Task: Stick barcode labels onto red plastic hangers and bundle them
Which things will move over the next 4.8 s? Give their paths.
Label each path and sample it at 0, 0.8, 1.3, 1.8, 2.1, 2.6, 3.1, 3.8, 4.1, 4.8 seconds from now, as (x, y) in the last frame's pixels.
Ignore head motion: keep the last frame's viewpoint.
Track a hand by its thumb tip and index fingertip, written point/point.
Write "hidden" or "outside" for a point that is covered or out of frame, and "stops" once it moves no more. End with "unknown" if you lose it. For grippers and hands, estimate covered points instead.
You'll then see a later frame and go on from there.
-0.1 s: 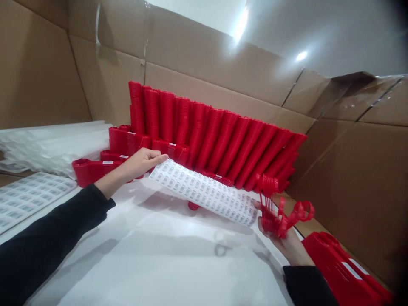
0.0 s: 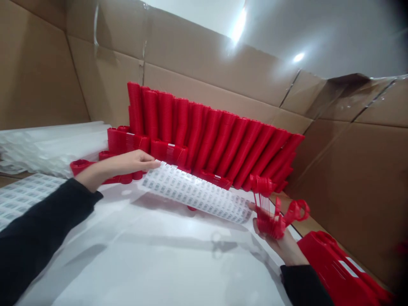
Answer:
barcode label sheet: (196, 192) (130, 215) (135, 210) stops
bunch of red plastic hangers: (272, 211) (210, 223) (192, 261) (194, 255) (204, 233) (210, 225) (215, 222) (215, 221) (213, 225) (212, 226)
small barcode label: hidden hidden hidden (196, 197) (212, 218) (218, 228) (215, 218) (216, 215) (212, 215) (211, 210)
right hand: (264, 214)/(250, 208) (212, 225)/(204, 224) (213, 261)/(186, 251) (215, 256)/(194, 253) (225, 237)/(209, 230) (229, 230)/(212, 216) (232, 227)/(216, 205) (232, 229)/(216, 207) (230, 230)/(213, 209) (221, 227)/(210, 204)

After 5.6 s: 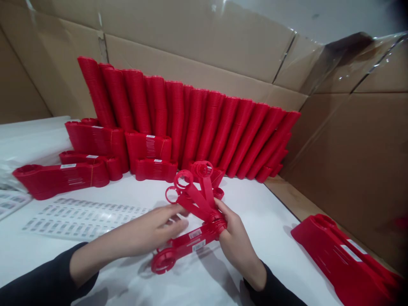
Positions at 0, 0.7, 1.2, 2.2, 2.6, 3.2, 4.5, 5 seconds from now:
bunch of red plastic hangers: (201, 221) (194, 246) (188, 255) (198, 247) (195, 248) (183, 266) (190, 247) (189, 244)
left hand: (183, 226)/(194, 225) (183, 213)/(183, 186) (178, 212)/(184, 190) (176, 221)/(157, 202) (179, 201)/(174, 189) (178, 227)/(183, 205) (176, 216)/(178, 216) (171, 216)/(173, 218)
right hand: (214, 223)/(201, 194) (187, 248)/(178, 239) (187, 275)/(182, 268) (185, 250)/(178, 218) (182, 254)/(177, 246) (173, 284)/(171, 278) (200, 239)/(189, 227) (199, 239)/(189, 231)

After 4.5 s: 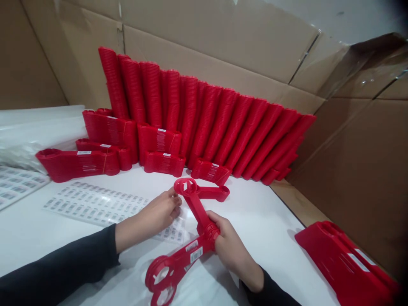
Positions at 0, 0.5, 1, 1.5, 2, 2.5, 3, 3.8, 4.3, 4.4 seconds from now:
bunch of red plastic hangers: (196, 238) (195, 236) (189, 242) (188, 246) (186, 249) (187, 242) (197, 228) (206, 212) stops
small barcode label: hidden hidden (202, 210) (201, 214) (195, 211) (199, 209) (200, 208) (207, 203) (203, 210) (202, 216)
left hand: (183, 208)/(184, 209) (178, 208)/(180, 210) (202, 203)/(196, 210) (202, 210)/(198, 217) (200, 215)/(193, 211) (195, 198)/(189, 191) (186, 186)/(188, 182) (191, 188)/(189, 182) (188, 194)/(181, 199) (183, 202)/(184, 198)
right hand: (207, 232)/(196, 219) (205, 232)/(196, 224) (210, 232)/(196, 224) (206, 232)/(194, 224) (206, 234)/(193, 227) (206, 234)/(192, 223) (211, 229)/(196, 210) (221, 217)/(211, 194) stops

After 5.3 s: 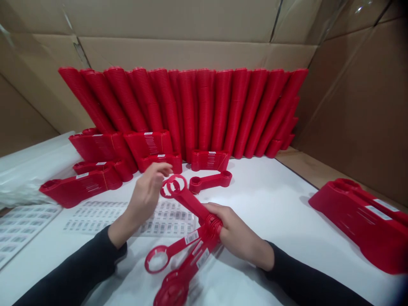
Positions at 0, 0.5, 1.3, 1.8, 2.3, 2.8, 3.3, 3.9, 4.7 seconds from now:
bunch of red plastic hangers: (196, 236) (201, 220) (198, 224) (196, 231) (197, 233) (201, 218) (197, 223) stops
small barcode label: (192, 237) (196, 219) (196, 220) (193, 225) (191, 227) (199, 222) hidden hidden hidden
small barcode label: hidden hidden (188, 200) (202, 201) (199, 200) (198, 201) (194, 220) stops
left hand: (164, 174)/(173, 170) (178, 207)/(183, 206) (189, 198)/(184, 204) (202, 197)/(200, 203) (196, 192)/(191, 188) (178, 191)/(184, 186) (172, 201)/(181, 198) (174, 207)/(175, 208) (198, 196)/(199, 201)
right hand: (212, 224)/(188, 211) (214, 213)/(197, 195) (217, 219)/(198, 211) (216, 221)/(197, 215) (216, 224)/(194, 215) (220, 215)/(198, 198) (216, 218)/(194, 198) (218, 219)/(197, 200) (218, 220)/(195, 203)

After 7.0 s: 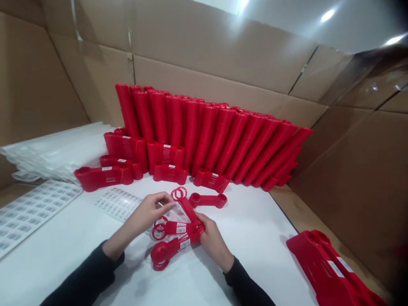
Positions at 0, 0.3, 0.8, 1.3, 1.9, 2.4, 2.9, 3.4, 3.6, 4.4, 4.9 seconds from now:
bunch of red plastic hangers: (183, 229) (175, 233) (175, 240) (175, 242) (175, 240) (180, 232) (183, 226) (182, 227) (184, 225) (180, 230) (180, 230)
small barcode label: (181, 229) (173, 231) (175, 236) (174, 238) hidden hidden hidden hidden hidden hidden hidden
small barcode label: (177, 205) (181, 209) (183, 215) (183, 217) (182, 216) (183, 215) (182, 226) (183, 228) (184, 224) (179, 228) (179, 228)
small barcode label: hidden hidden hidden hidden hidden hidden hidden hidden (170, 209) (183, 211) (184, 211)
left hand: (177, 203)/(174, 208) (178, 205)/(178, 210) (182, 212)/(180, 218) (181, 213)/(179, 220) (179, 209)/(176, 205) (167, 199)/(169, 195) (170, 210)/(168, 220) (167, 212)/(168, 219) (171, 208)/(170, 214) (182, 208)/(181, 211) (183, 208)/(181, 210)
right hand: (199, 230)/(185, 210) (192, 228)/(178, 213) (192, 233)/(179, 219) (192, 235)/(179, 221) (189, 230)/(177, 218) (196, 227)/(185, 206) (200, 224)/(190, 201) (201, 225)/(188, 206) (202, 224)/(189, 204) (199, 231)/(187, 205) (199, 231)/(188, 205)

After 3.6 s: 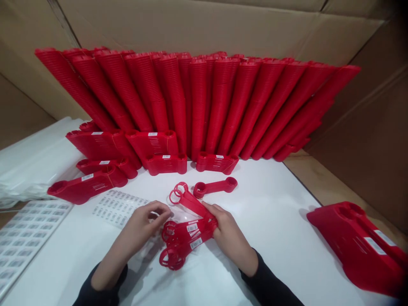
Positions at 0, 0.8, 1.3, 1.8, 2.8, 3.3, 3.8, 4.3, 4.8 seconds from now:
bunch of red plastic hangers: (191, 228) (188, 235) (188, 235) (189, 235) (194, 237) (189, 237) (191, 231) (190, 235) (190, 235)
small barcode label: (192, 227) (186, 232) (186, 233) (187, 234) hidden hidden hidden hidden hidden
small barcode label: (172, 213) (188, 212) (189, 212) (190, 211) (189, 213) (187, 212) (191, 211) (187, 227) (189, 229)
left hand: (172, 212)/(173, 218) (186, 210)/(185, 211) (187, 209)/(186, 210) (188, 209)/(187, 212) (191, 211)/(187, 213) (181, 207)/(174, 197) (168, 204)/(161, 198) (166, 206)/(166, 216) (170, 212)/(173, 215)
right hand: (212, 222)/(194, 202) (210, 230)/(191, 204) (210, 230)/(192, 204) (209, 231)/(192, 205) (211, 233)/(191, 205) (205, 233)/(186, 207) (207, 225)/(193, 202) (207, 225)/(193, 203) (211, 226)/(192, 206)

